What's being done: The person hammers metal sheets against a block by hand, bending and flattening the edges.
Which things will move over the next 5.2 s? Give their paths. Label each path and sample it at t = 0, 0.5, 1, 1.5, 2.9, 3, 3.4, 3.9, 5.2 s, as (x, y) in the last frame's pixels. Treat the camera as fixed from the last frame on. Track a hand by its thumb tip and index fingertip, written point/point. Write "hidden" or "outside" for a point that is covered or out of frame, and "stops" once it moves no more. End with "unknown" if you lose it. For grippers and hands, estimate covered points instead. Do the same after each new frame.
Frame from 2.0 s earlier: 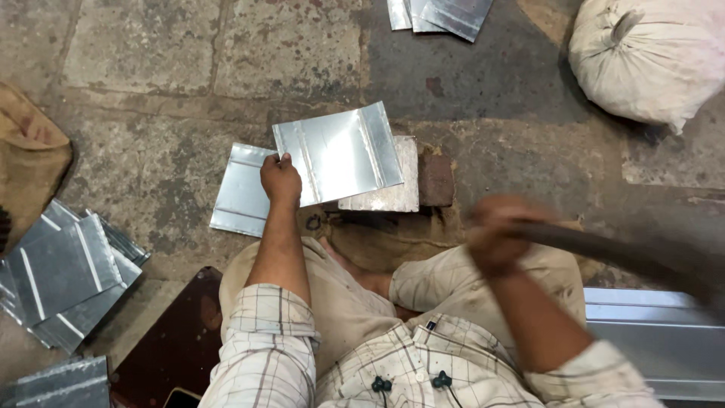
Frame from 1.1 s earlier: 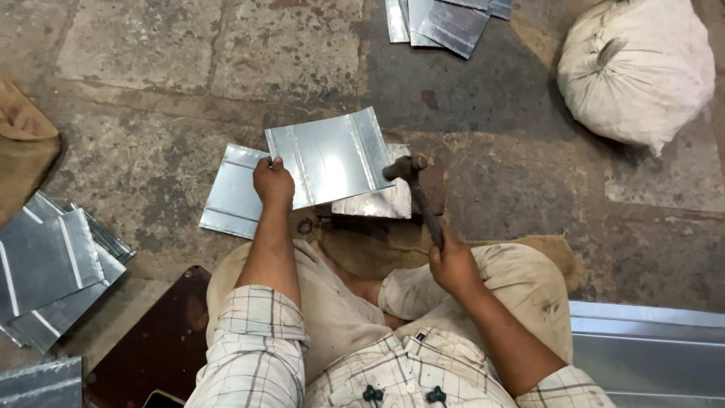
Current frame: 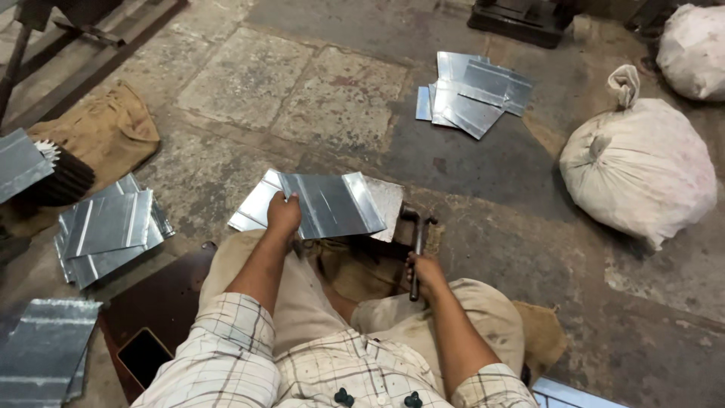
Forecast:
ribbed galvanized metal sheet: (331, 205) (336, 217) (344, 219) (356, 199) (357, 229) stops
dark metal hammer: (418, 246) (411, 250) (417, 252) (424, 264) (462, 197) (526, 146) (407, 219) (469, 201) (436, 224)
left hand: (297, 188)/(296, 191) (303, 202)/(297, 206) (310, 206)/(307, 209) (324, 202)/(321, 198) (338, 228)/(312, 205) (337, 230)/(312, 207) (335, 231)/(309, 209) (335, 230)/(309, 210) (337, 236)/(306, 211)
right hand: (405, 244)/(403, 249) (398, 245)/(398, 247) (402, 248)/(404, 252) (416, 251)/(412, 258) (463, 244)/(475, 224) (487, 215)/(511, 191) (417, 240)/(424, 220) (444, 226)/(454, 207) (429, 241)/(436, 230)

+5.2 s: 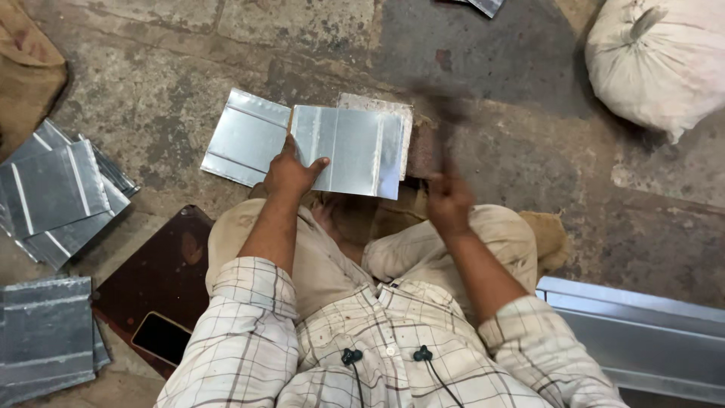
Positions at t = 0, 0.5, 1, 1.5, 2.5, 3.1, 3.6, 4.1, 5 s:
dark metal hammer: (445, 145) (570, 101) (527, 53) (430, 98) (559, 109) (552, 76) (443, 95) (412, 147) (511, 82)
left hand: (328, 163)/(285, 135) (326, 162)/(285, 135) (325, 159)/(284, 134) (326, 157)/(290, 143) (326, 152)/(290, 149) (323, 150)/(290, 152) stops
right hand: (438, 166)/(444, 151) (494, 161)/(495, 140) (495, 119)/(514, 86) (446, 149)/(454, 130) (494, 141)/(493, 133) (521, 127)/(496, 129) (452, 130)/(445, 140) (418, 157)/(421, 160) (496, 140)/(479, 145)

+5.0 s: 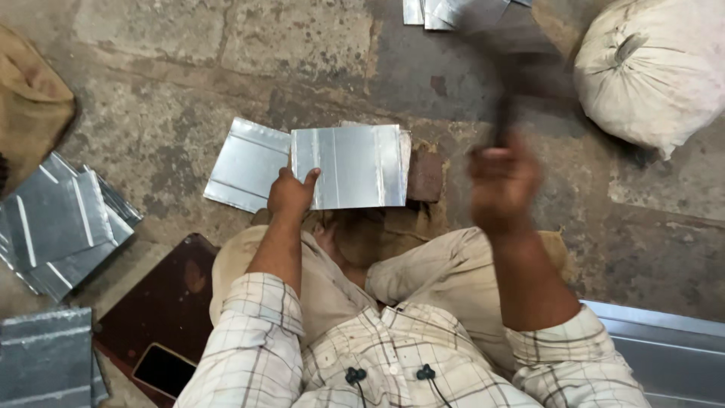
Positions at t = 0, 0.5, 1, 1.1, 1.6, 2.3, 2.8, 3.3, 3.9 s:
dark metal hammer: (505, 108) (425, 151) (413, 178) (411, 170) (475, 192) (417, 180) (609, 203) (558, 101) (472, 119)
right hand: (494, 163)/(478, 168) (430, 179)/(432, 177) (422, 196)/(423, 199) (417, 189)/(423, 191) (449, 200)/(450, 193) (420, 201)/(421, 195) (506, 206)/(497, 190) (532, 164)/(507, 159) (470, 177)/(462, 174)

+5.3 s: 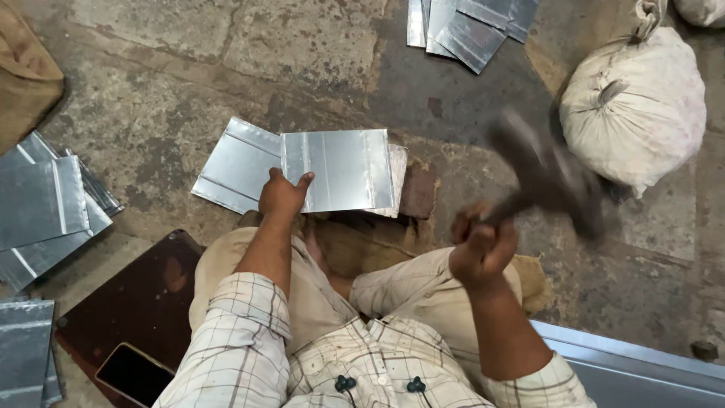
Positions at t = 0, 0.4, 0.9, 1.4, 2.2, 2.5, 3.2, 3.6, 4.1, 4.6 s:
dark metal hammer: (515, 204) (415, 186) (398, 206) (406, 201) (410, 207) (397, 208) (426, 201) (403, 210) (394, 193) (398, 161)
right hand: (472, 233)/(463, 221) (421, 219)/(424, 221) (410, 238)/(413, 238) (410, 233)/(412, 235) (410, 237)/(414, 229) (407, 235)/(411, 237) (430, 232)/(432, 236) (412, 229)/(418, 230) (406, 210)/(409, 213) (408, 179)/(409, 183)

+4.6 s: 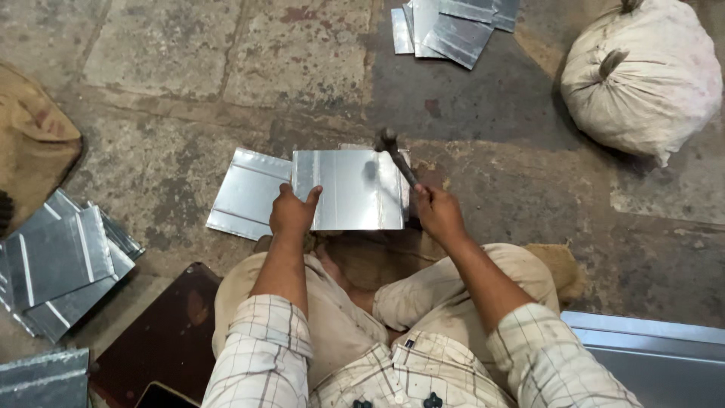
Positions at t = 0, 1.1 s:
dark metal hammer: (403, 168) (419, 173)

